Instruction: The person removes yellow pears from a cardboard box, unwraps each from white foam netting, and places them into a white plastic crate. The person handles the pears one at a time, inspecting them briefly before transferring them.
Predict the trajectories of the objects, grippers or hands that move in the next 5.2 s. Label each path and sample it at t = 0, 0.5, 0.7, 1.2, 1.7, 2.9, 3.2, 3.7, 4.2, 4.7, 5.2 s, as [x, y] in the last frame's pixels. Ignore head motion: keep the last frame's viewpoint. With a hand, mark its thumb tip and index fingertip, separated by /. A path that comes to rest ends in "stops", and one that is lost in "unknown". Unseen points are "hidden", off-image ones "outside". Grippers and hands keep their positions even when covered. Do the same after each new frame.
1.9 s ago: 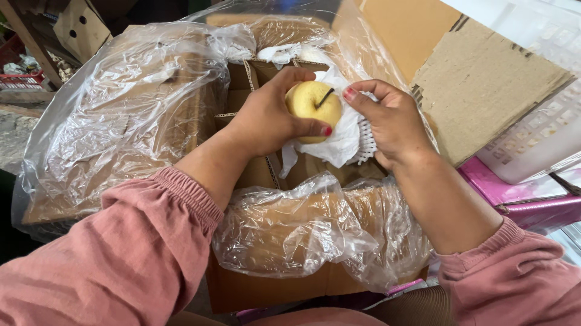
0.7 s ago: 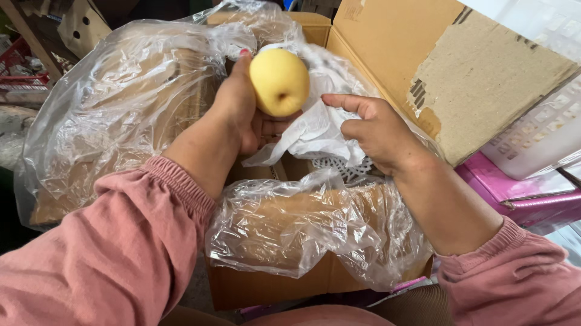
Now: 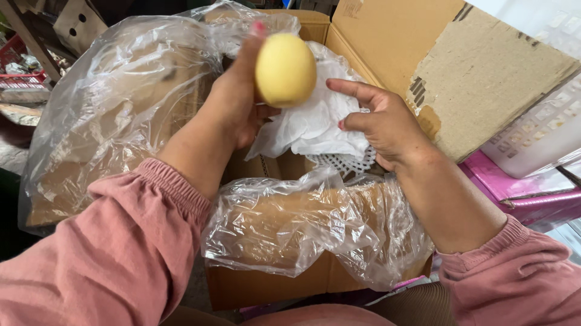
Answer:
yellow pear: [285, 71] [304, 91] [318, 98] [313, 95] [314, 98] [324, 107] [325, 108] [330, 103] [344, 94] [342, 96] [333, 96]
white foam net sleeve: [345, 159] [354, 146] [350, 148] [348, 139] [348, 143] [331, 146] [334, 146] [339, 139] [331, 134] [300, 126] [340, 136]
white tissue paper: [313, 118] [327, 117] [343, 119] [345, 112] [341, 116] [310, 117] [301, 113] [308, 113] [315, 102] [312, 98] [360, 92]
left hand: [255, 31]/[287, 58] [321, 103]/[302, 49] [335, 125]/[316, 61] [336, 120]/[309, 60] [337, 120]/[308, 62] [320, 94]/[299, 55] [290, 81]/[274, 62] [304, 82]/[309, 74] [267, 64]/[279, 58] [281, 67]/[303, 77] [335, 116]/[334, 98]
right hand: [341, 126]/[329, 87] [355, 92]/[344, 73] [357, 87]/[336, 82] [355, 81]/[331, 77] [350, 86]/[330, 81] [333, 106]/[320, 104] [335, 109]/[324, 102] [334, 109]/[335, 80] [369, 79]/[335, 76] [364, 84]/[331, 75] [340, 109]/[338, 80]

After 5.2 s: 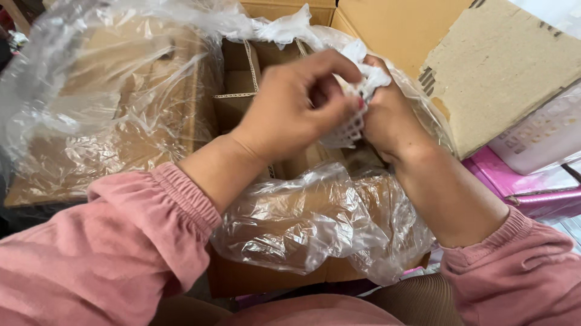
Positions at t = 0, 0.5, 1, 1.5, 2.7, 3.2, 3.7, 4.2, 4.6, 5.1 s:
yellow pear: [342, 78] [333, 78] [357, 74] hidden outside outside hidden hidden hidden hidden
yellow pear: hidden hidden hidden [332, 66] [332, 66] [332, 66] [328, 44] [323, 20] [285, 75] [314, 83]
white foam net sleeve: [347, 122] [329, 78] [358, 72] outside outside outside hidden hidden hidden hidden
white foam net sleeve: hidden hidden hidden [332, 66] [332, 66] [332, 66] [329, 44] [326, 21] [288, 83] [315, 94]
white tissue paper: [368, 77] [382, 66] hidden hidden hidden hidden hidden hidden hidden hidden
white tissue paper: hidden hidden hidden hidden hidden hidden hidden hidden [278, 56] [307, 69]
left hand: [343, 101]/[342, 81] [333, 76]/[328, 65] [345, 111]/[325, 24] [331, 125]/[322, 124] [163, 39]/[140, 33] [316, 58]/[318, 56] [334, 81]/[339, 49] [342, 31]/[310, 3] [291, 65]/[288, 62] [302, 87]/[285, 55]
right hand: [346, 94]/[345, 63] [351, 71]/[336, 60] [343, 84]/[341, 46] outside [317, 110]/[322, 98] [333, 89]/[347, 45] [338, 79]/[367, 18] [343, 55]/[378, 8] [345, 61]/[329, 62] [325, 75]/[328, 57]

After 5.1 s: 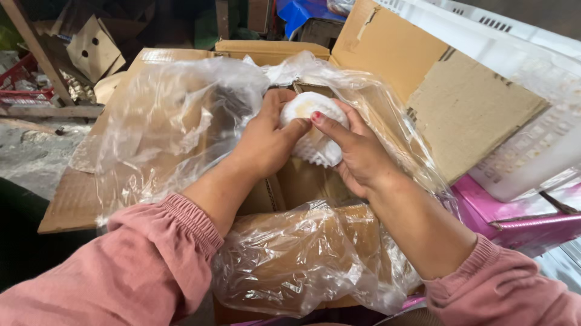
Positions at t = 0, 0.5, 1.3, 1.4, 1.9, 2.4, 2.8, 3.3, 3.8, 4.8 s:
yellow pear: [313, 122] [317, 132] [342, 120] [335, 126] [311, 112] [330, 123] [321, 128] [317, 129] [331, 120] [334, 118]
white foam net sleeve: [314, 131] [310, 134] [313, 144] [314, 145] [316, 153] [313, 157] [307, 162] [308, 165] [309, 154] [315, 159]
white tissue paper: [307, 110] [315, 130] [343, 130] [337, 130] [309, 105] [326, 115] [314, 120] [306, 125] [328, 120] [326, 131]
left hand: [302, 125]/[288, 98] [283, 110]/[298, 105] [331, 148]/[322, 95] [336, 167]/[332, 98] [286, 92]/[306, 91] [319, 118]/[308, 90] [302, 98]/[304, 100] [274, 90]/[270, 99] [282, 113]/[283, 86] [310, 126]/[306, 118]
right hand: [322, 116]/[325, 100] [313, 130]/[318, 115] [369, 91]/[328, 106] [370, 95]/[321, 108] [352, 102]/[309, 113] [363, 96]/[317, 111] [341, 103]/[305, 116] [333, 110]/[305, 120] [354, 100]/[320, 113] [358, 96]/[329, 108]

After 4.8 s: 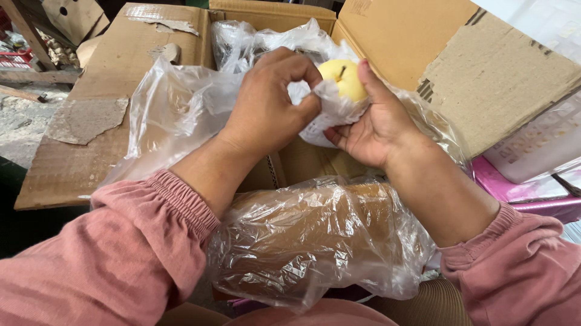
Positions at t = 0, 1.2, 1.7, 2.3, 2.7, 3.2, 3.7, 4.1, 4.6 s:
yellow pear: [340, 88] [346, 79] [314, 97] [290, 69] [243, 51] [255, 40] [295, 78] [303, 77] [329, 99]
white foam net sleeve: [318, 134] hidden hidden hidden hidden hidden [343, 59] [339, 77] hidden
white tissue paper: [331, 102] [349, 114] [296, 155] [312, 125] [333, 101] [337, 104] [323, 125] [305, 136] [288, 78]
left hand: [314, 97]/[310, 87] [332, 98]/[336, 70] [333, 131]/[310, 63] [277, 43]/[296, 58] [204, 37]/[273, 58] outside/[290, 32] [308, 69]/[290, 47] [322, 106]/[294, 41] [328, 125]/[340, 56]
right hand: [369, 61]/[334, 77] [386, 56]/[324, 65] [330, 91]/[308, 95] [356, 81]/[320, 86] [383, 71]/[334, 73] [372, 66]/[351, 70] [349, 79]/[336, 84] [322, 115]/[313, 101] [365, 62]/[314, 88]

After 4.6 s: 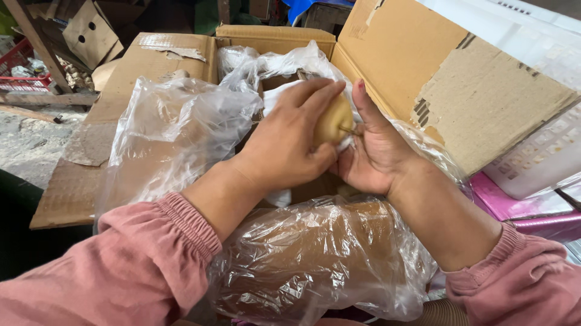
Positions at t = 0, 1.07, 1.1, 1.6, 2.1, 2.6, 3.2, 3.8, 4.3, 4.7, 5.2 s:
yellow pear: [330, 120] [320, 132] [322, 131] [336, 134] [317, 120] [344, 99] [355, 98] [317, 117] [328, 115] [319, 120] [309, 138]
white foam net sleeve: hidden [332, 92] [327, 85] [315, 85] [300, 76] [307, 123] [346, 105] [310, 119] [328, 117] [322, 116] [313, 136]
white tissue paper: [290, 100] [300, 123] [309, 124] [338, 111] [330, 115] [353, 101] [378, 86] [319, 124] hidden hidden hidden
left hand: [329, 144]/[340, 80] [312, 97]/[307, 88] [320, 106]/[317, 97] [315, 138]/[335, 93] [299, 90]/[265, 90] [304, 153]/[310, 145] [326, 157]/[320, 161] [306, 71]/[336, 93] [332, 155]/[318, 60] [293, 82]/[309, 118] [290, 93]/[282, 135]
right hand: [364, 86]/[316, 108] [320, 129]/[324, 112] [321, 127]/[323, 111] [336, 115]/[324, 102] [343, 119]/[318, 107] [373, 99]/[346, 94] [358, 109]/[368, 74] [301, 146]/[318, 80] [383, 85]/[314, 112] [355, 107]/[321, 106] [322, 144]/[311, 132]

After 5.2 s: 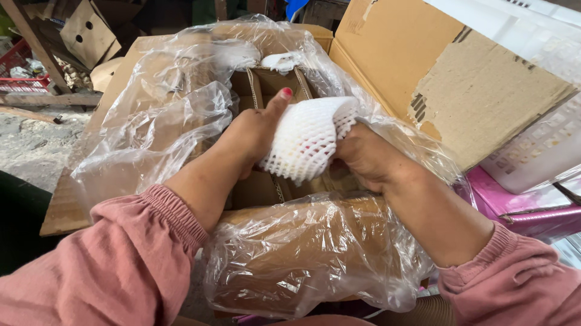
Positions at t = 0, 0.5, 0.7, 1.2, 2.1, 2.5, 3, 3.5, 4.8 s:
yellow pear: [304, 138] [308, 120] [303, 131] [326, 104] [315, 108] [301, 145] [313, 132] [323, 114] outside
white foam net sleeve: [309, 136] [315, 116] [309, 129] [330, 103] [314, 108] [301, 145] [309, 137] [322, 119] outside
white tissue paper: hidden hidden hidden hidden hidden hidden [319, 122] [323, 107] hidden
left hand: [285, 93]/[277, 135] [283, 76]/[278, 105] [279, 76]/[271, 98] [273, 63]/[263, 75] [258, 83]/[268, 83] [285, 95]/[281, 91] [272, 108]/[268, 104] [327, 134]/[301, 71] [264, 88]/[266, 93]
right hand: [316, 144]/[306, 132] [337, 121]/[310, 110] [321, 142]/[304, 122] [355, 95]/[312, 97] [348, 100]/[321, 99] [314, 152]/[315, 101] [337, 127]/[304, 123] [365, 86]/[311, 102] outside

